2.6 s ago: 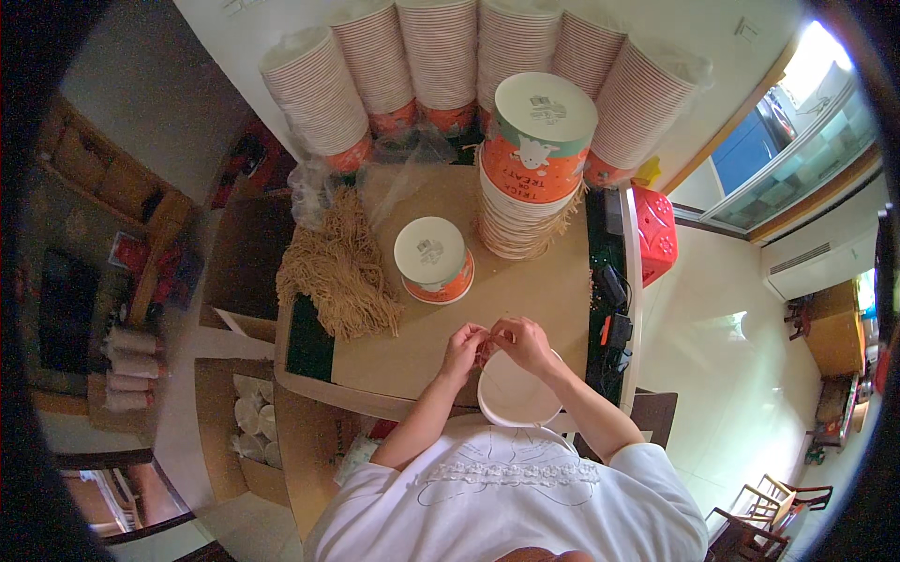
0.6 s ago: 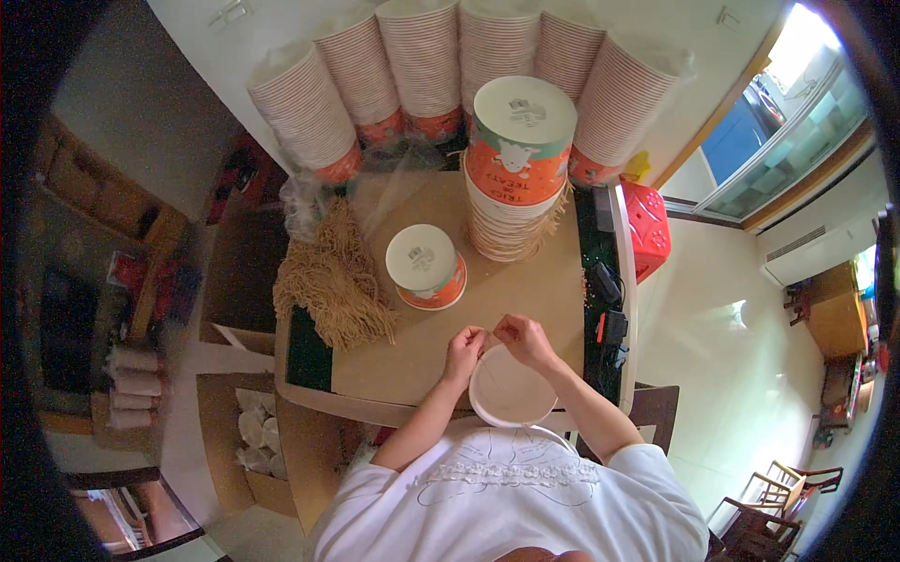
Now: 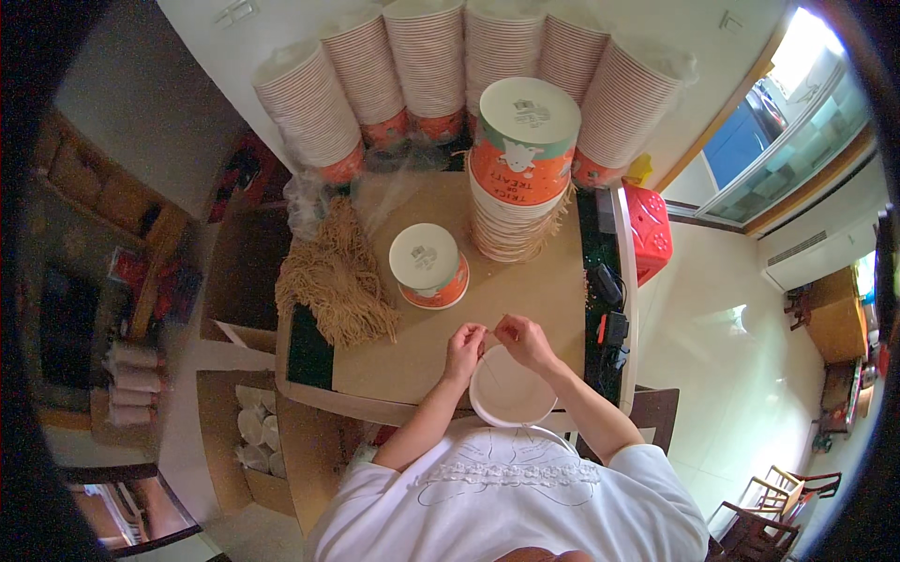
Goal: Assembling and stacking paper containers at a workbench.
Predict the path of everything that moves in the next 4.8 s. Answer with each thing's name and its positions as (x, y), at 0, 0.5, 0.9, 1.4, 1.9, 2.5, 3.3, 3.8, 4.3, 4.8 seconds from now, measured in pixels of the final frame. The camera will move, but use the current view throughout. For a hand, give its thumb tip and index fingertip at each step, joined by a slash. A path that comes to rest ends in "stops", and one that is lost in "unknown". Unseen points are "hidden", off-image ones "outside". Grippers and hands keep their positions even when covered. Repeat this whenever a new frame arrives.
orange and green paper bucket: (512, 385) (510, 385) (514, 384) (514, 379) (504, 385) (502, 386) (502, 387) (503, 389) (500, 382) (494, 382)
twine handle string: (491, 333) (487, 333) (494, 334) (492, 336) (502, 338) (499, 340) (494, 348) (493, 361) hidden hidden
left hand: (483, 329)/(485, 331) (481, 332)/(477, 319) (487, 338)/(488, 335) (473, 340)/(475, 345) (501, 337)/(498, 327) (493, 329)/(496, 331) (492, 331)/(492, 331) (495, 329)/(493, 331) (484, 320)/(485, 312) (466, 353)/(465, 349)
right hand: (501, 332)/(501, 329) (494, 332)/(494, 328) (497, 326)/(498, 323) (514, 333)/(514, 330) (505, 337)/(505, 340) (504, 334)/(502, 340) (497, 335)/(496, 343) (497, 341)/(496, 347) (496, 328)/(494, 333) (518, 338)/(516, 335)

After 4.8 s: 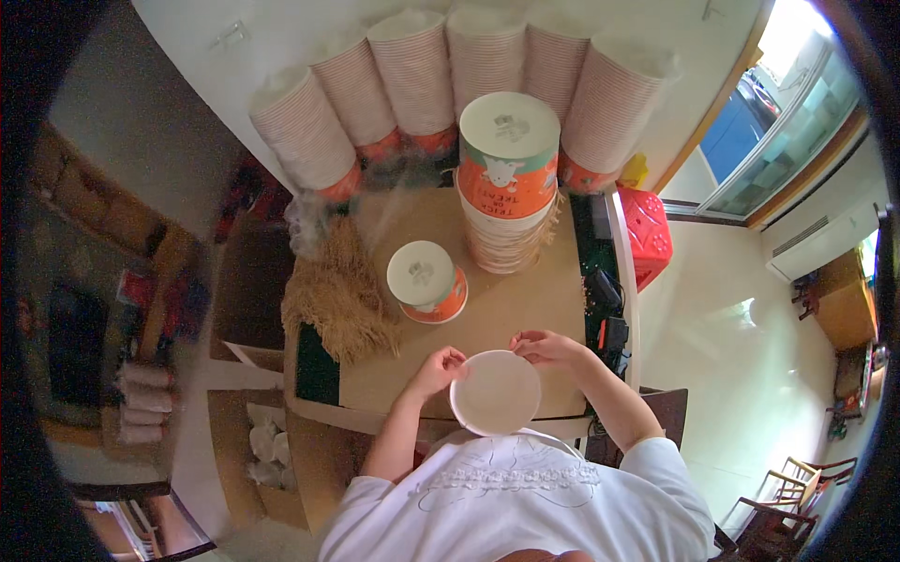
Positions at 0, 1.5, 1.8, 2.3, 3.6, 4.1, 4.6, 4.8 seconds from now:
orange and green paper bucket: (495, 392) (626, 228) (575, 121) (537, 116) (518, 140) (507, 149) (498, 147) (499, 146)
left hand: (467, 364)/(465, 361) (430, 350)/(428, 344) (421, 350)/(420, 343) (409, 334)/(407, 326) (426, 313)/(423, 306) (426, 313)/(424, 306) (430, 314)/(428, 305) (458, 294)/(458, 277)
right hand: (517, 348)/(515, 345) (705, 200)/(698, 171) (651, 155)/(676, 123) (597, 140)/(613, 115) (572, 163)/(581, 130) (560, 158)/(561, 143) (544, 155)/(546, 141) (543, 157)/(536, 145)

